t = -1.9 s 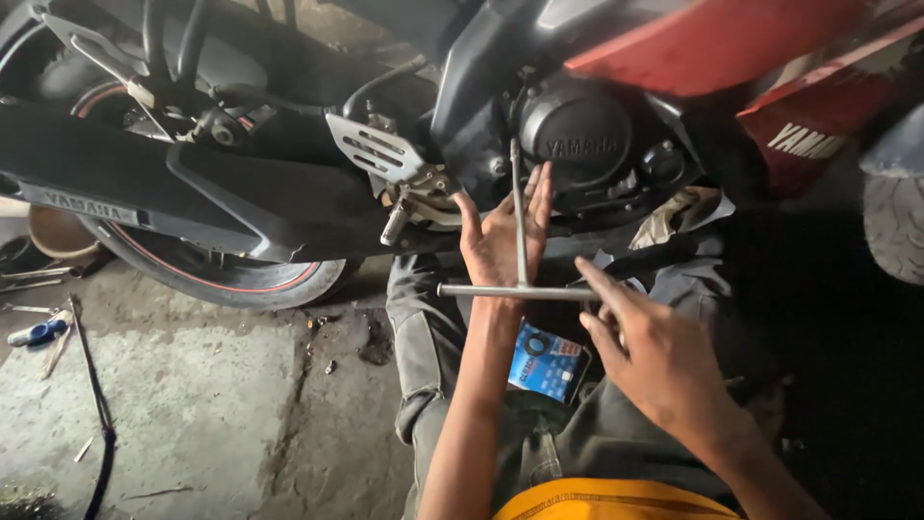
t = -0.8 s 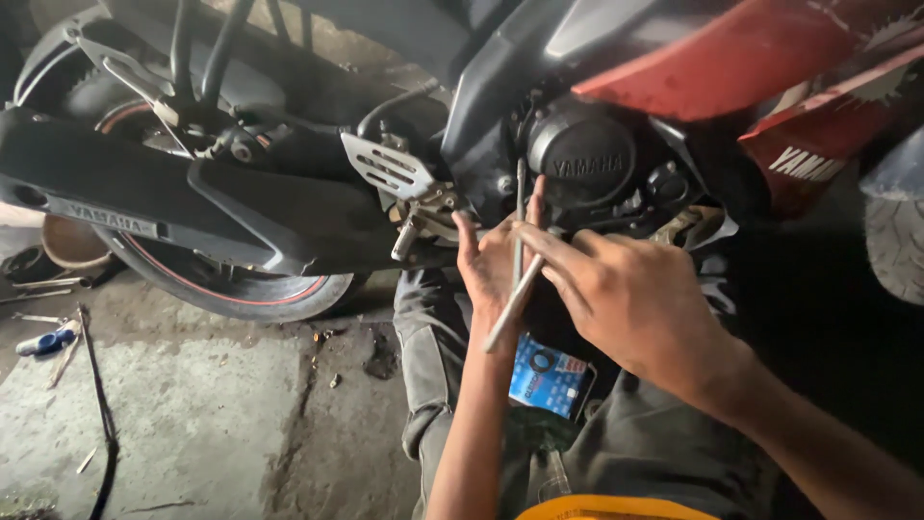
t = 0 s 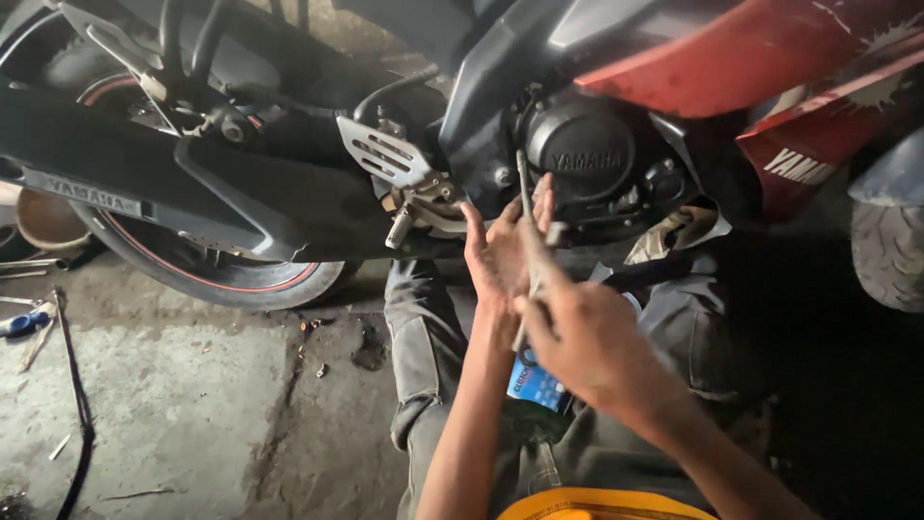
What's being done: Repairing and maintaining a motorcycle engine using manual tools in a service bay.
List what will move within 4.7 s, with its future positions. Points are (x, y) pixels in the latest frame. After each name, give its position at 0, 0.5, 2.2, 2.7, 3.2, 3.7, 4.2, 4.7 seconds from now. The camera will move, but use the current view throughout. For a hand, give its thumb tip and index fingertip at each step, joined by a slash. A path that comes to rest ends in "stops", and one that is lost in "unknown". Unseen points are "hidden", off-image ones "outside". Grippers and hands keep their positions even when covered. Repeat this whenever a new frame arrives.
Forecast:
metal T-handle socket wrench: (530, 238) (505, 257) (554, 233) (545, 238) (536, 243) (530, 242) (521, 255) (522, 256)
left hand: (457, 205)/(539, 183) (449, 209)/(529, 184) (520, 211)/(556, 210) unknown
right hand: (515, 297)/(519, 214) (540, 359)/(531, 312) (542, 306)/(547, 286) unknown

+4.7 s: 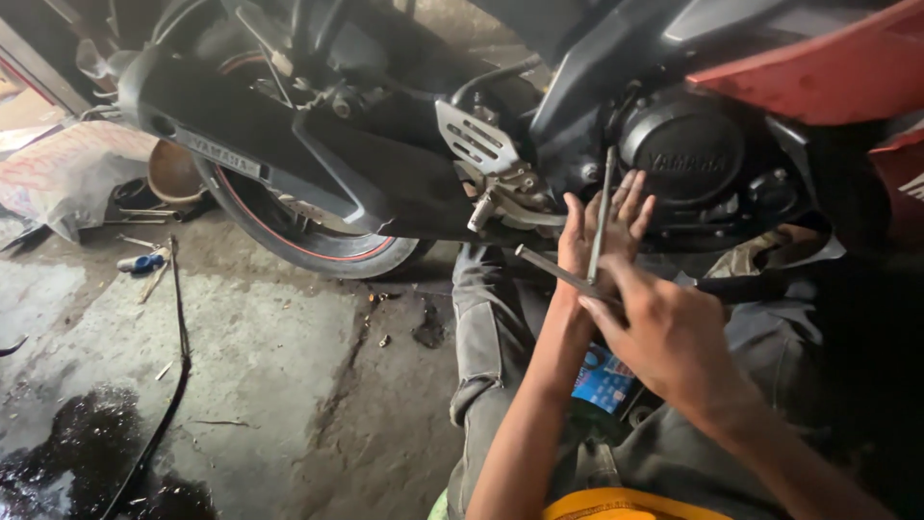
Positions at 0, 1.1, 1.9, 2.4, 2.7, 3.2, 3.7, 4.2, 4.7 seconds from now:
metal T-handle socket wrench: (598, 246) (615, 247) (628, 243) (639, 235) (636, 252) (624, 253) (629, 254) (625, 243) (623, 227)
left hand: (561, 195)/(620, 174) (561, 197)/(624, 180) (577, 202)/(631, 172) (575, 195)/(648, 181) (567, 200)/(645, 181) (566, 208)/(634, 184) (563, 208)/(638, 184) (561, 212)/(638, 190) (563, 216)/(631, 191)
right hand: (585, 303)/(604, 256) (624, 283)/(622, 315) (610, 304)/(617, 280) (652, 284)/(647, 299) (618, 378)/(624, 338) (620, 293)/(607, 319) (648, 312)/(616, 323) (599, 284)/(619, 284) (587, 251)/(593, 252)

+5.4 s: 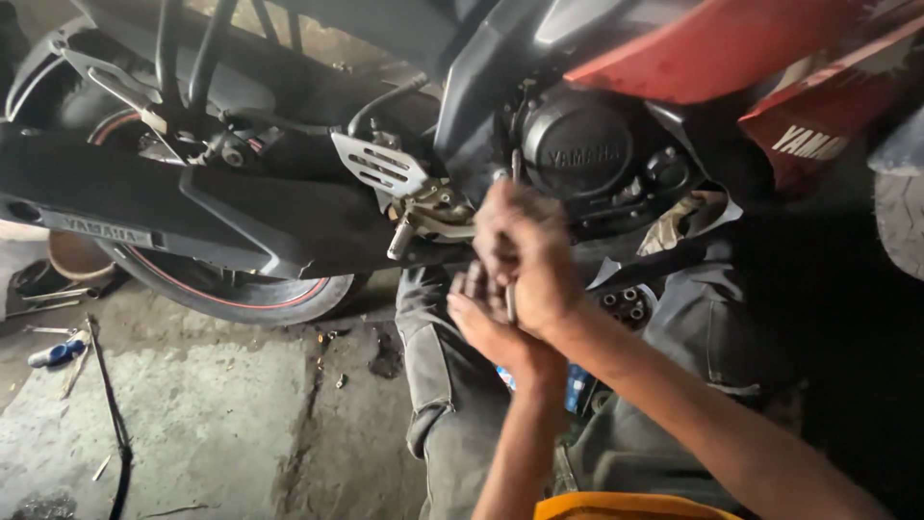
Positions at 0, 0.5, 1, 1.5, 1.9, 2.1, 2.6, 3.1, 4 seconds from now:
metal T-handle socket wrench: (513, 274) (507, 217) (514, 188) (522, 186) (525, 197) (520, 201) (507, 212) (518, 243) (537, 232)
left hand: (450, 294)/(469, 266) (415, 127)/(364, 88) (456, 101)/(409, 51) (452, 144)/(437, 103) (476, 136)/(490, 87) (541, 126)/(589, 50) (493, 95)/(487, 39) (508, 211)/(529, 216) (527, 200)/(540, 207)
right hand: (491, 195)/(501, 228) (605, 234)/(594, 282) (526, 258)/(510, 196) (495, 260)/(472, 235) (491, 264)/(485, 240) (482, 232)/(485, 223) (474, 241)/(480, 241) (483, 331)/(483, 309) (536, 305)/(524, 307)

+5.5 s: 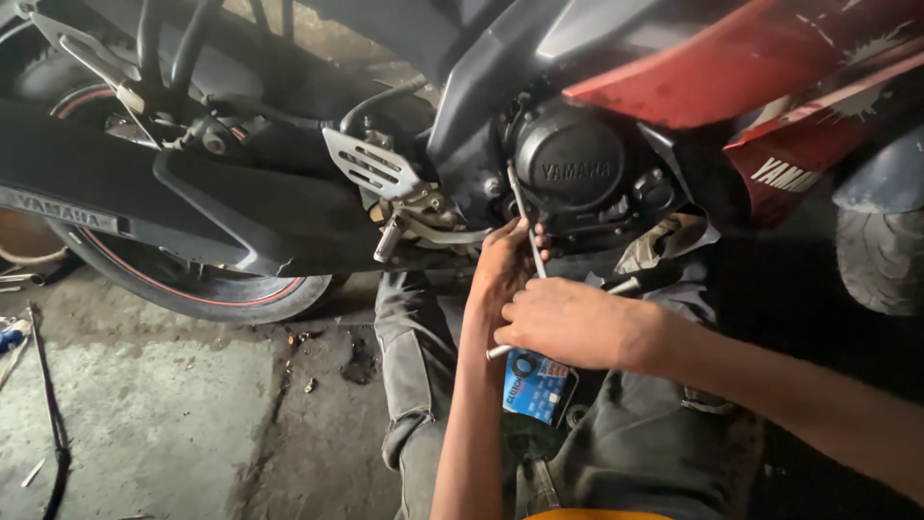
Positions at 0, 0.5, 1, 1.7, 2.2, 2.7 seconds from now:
metal T-handle socket wrench: (534, 248) (533, 245) (528, 238) (517, 219) (528, 215) (525, 269)
left hand: (526, 217)/(534, 220) (524, 214)/(535, 214) (513, 205)/(535, 206) (394, 251)/(426, 227) (434, 176)/(430, 133) (398, 221)/(414, 190)
right hand: (527, 343)/(521, 343) (541, 349)/(519, 342) (512, 342)/(491, 327) (527, 302)/(517, 291) (516, 285)/(500, 269) (493, 350)/(485, 330)

